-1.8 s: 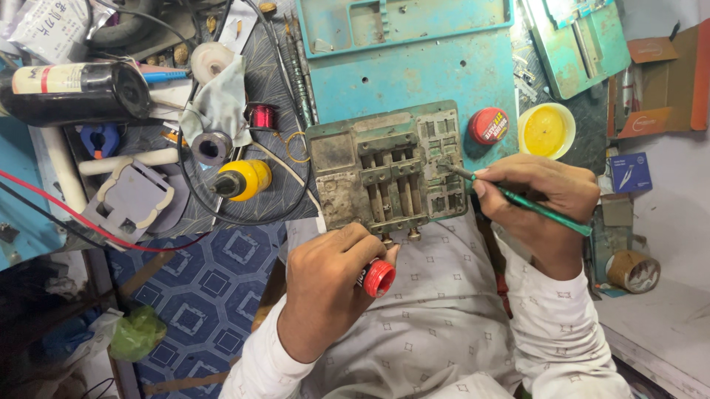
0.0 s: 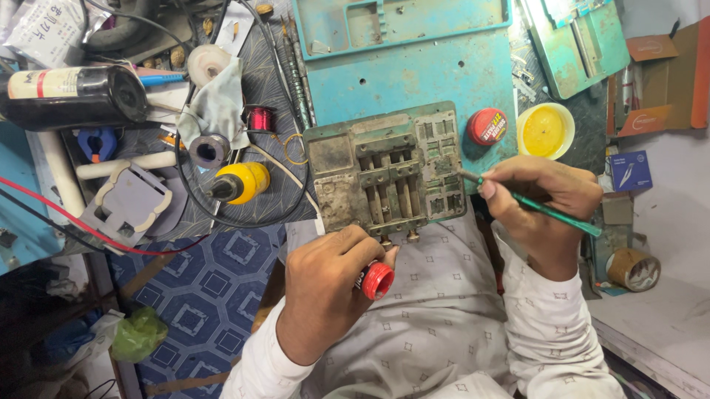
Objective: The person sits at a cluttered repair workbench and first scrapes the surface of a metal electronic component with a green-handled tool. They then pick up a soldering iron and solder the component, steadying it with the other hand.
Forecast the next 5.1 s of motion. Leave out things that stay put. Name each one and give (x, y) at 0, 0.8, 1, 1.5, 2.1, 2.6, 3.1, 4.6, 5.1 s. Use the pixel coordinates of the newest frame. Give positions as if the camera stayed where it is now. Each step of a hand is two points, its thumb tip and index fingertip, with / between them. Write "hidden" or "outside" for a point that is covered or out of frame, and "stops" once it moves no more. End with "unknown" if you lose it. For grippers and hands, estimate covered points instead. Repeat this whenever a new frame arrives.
green-handled scraper knife: (526, 203) (504, 219) (505, 222) (505, 222) (505, 218) (503, 212) (506, 216) (508, 210) (504, 211)
right hand: (490, 176)/(495, 173) (475, 195)/(480, 183) (475, 196)/(478, 185) (474, 199)/(479, 187) (476, 196)/(478, 185) (476, 198)/(476, 184) (479, 196)/(477, 183) (477, 189)/(484, 173) (480, 200)/(478, 183)

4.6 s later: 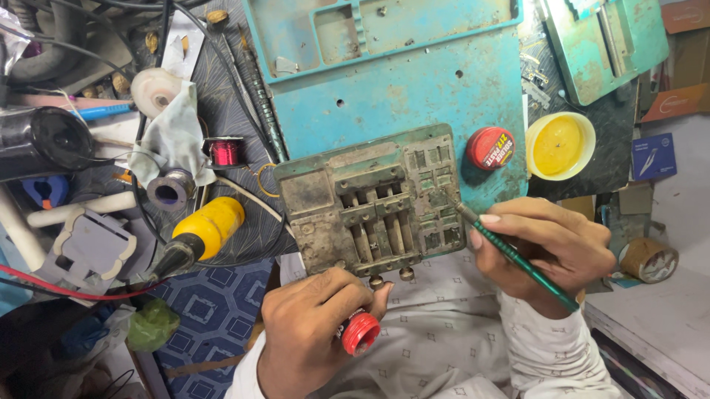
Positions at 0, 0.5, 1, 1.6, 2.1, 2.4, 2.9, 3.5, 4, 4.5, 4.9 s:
right hand: (477, 226)/(486, 212) (481, 240)/(477, 226) (477, 234)/(471, 216) (478, 238)/(473, 219) (475, 239)/(467, 220) (476, 236)/(474, 219) (473, 240)/(474, 222) (475, 236)/(473, 219) (475, 237)/(470, 220) (479, 228)/(477, 215) (476, 233)/(474, 220)

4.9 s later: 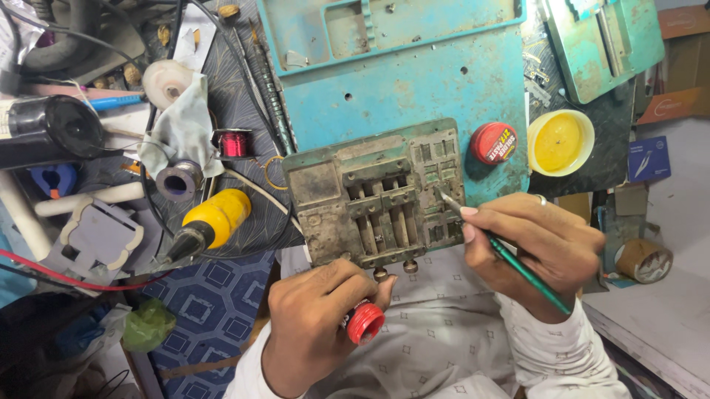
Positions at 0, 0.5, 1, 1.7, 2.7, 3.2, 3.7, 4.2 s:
green-handled scraper knife: (505, 253) (485, 262) (195, 73) stops
small open red jar: (363, 321) (325, 350) (50, 349) (86, 251) (97, 245) (109, 237) (124, 220) (126, 215)
left hand: (395, 290)/(367, 298) (370, 372)/(328, 337) (111, 323)/(34, 319) (118, 239)/(42, 227) (122, 231)/(60, 225) (144, 217)/(77, 215) (156, 197)/(101, 199) (153, 192)/(97, 192)
right hand: (480, 225)/(479, 212) (442, 269)/(471, 262) (318, 299)/(251, 265) unknown

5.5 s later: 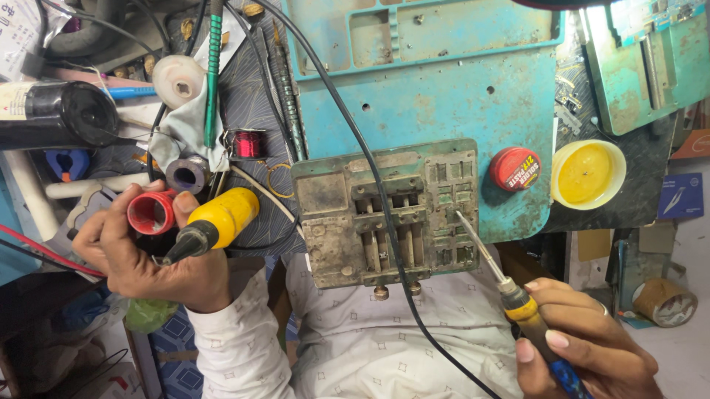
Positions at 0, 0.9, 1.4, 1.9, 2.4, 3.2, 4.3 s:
left hand: (184, 190)/(138, 188) (195, 192)/(149, 189) stops
right hand: (523, 340)/(552, 319) (520, 340)/(552, 319) (519, 339)/(552, 320) (520, 342)/(552, 323) (519, 342)/(555, 329) (522, 339)/(560, 330) (520, 344)/(562, 335)

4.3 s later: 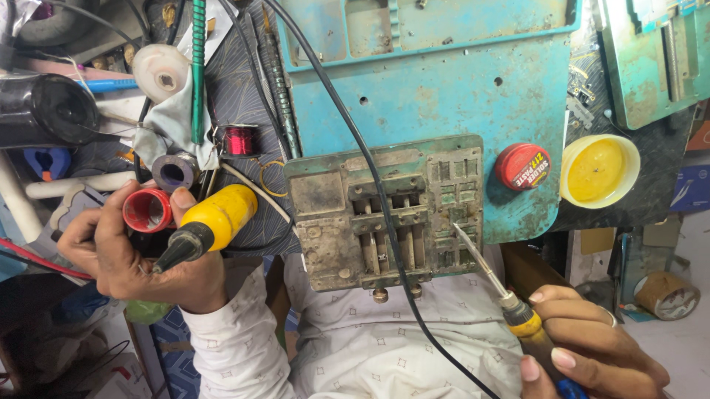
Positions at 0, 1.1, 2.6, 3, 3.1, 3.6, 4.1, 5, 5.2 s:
left hand: (186, 192)/(135, 189) (186, 191)/(136, 189) (198, 237)/(86, 200) (354, 325)/(333, 342) (427, 280)/(431, 264) (434, 259)/(431, 229) (434, 259)/(428, 225) stops
right hand: (524, 348)/(568, 341) (534, 343)/(578, 339) (518, 344)/(560, 340) (523, 346)/(566, 341) (524, 337)/(566, 334) (522, 338)/(569, 334) (517, 336)/(564, 333) stops

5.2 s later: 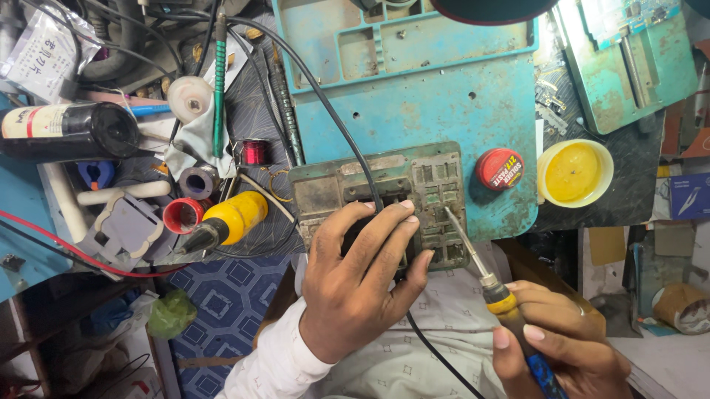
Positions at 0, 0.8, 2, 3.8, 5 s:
right hand: (499, 328)/(542, 325) (498, 331)/(538, 326) (495, 330)/(533, 322) (502, 345)/(536, 332) (502, 338)/(535, 329)

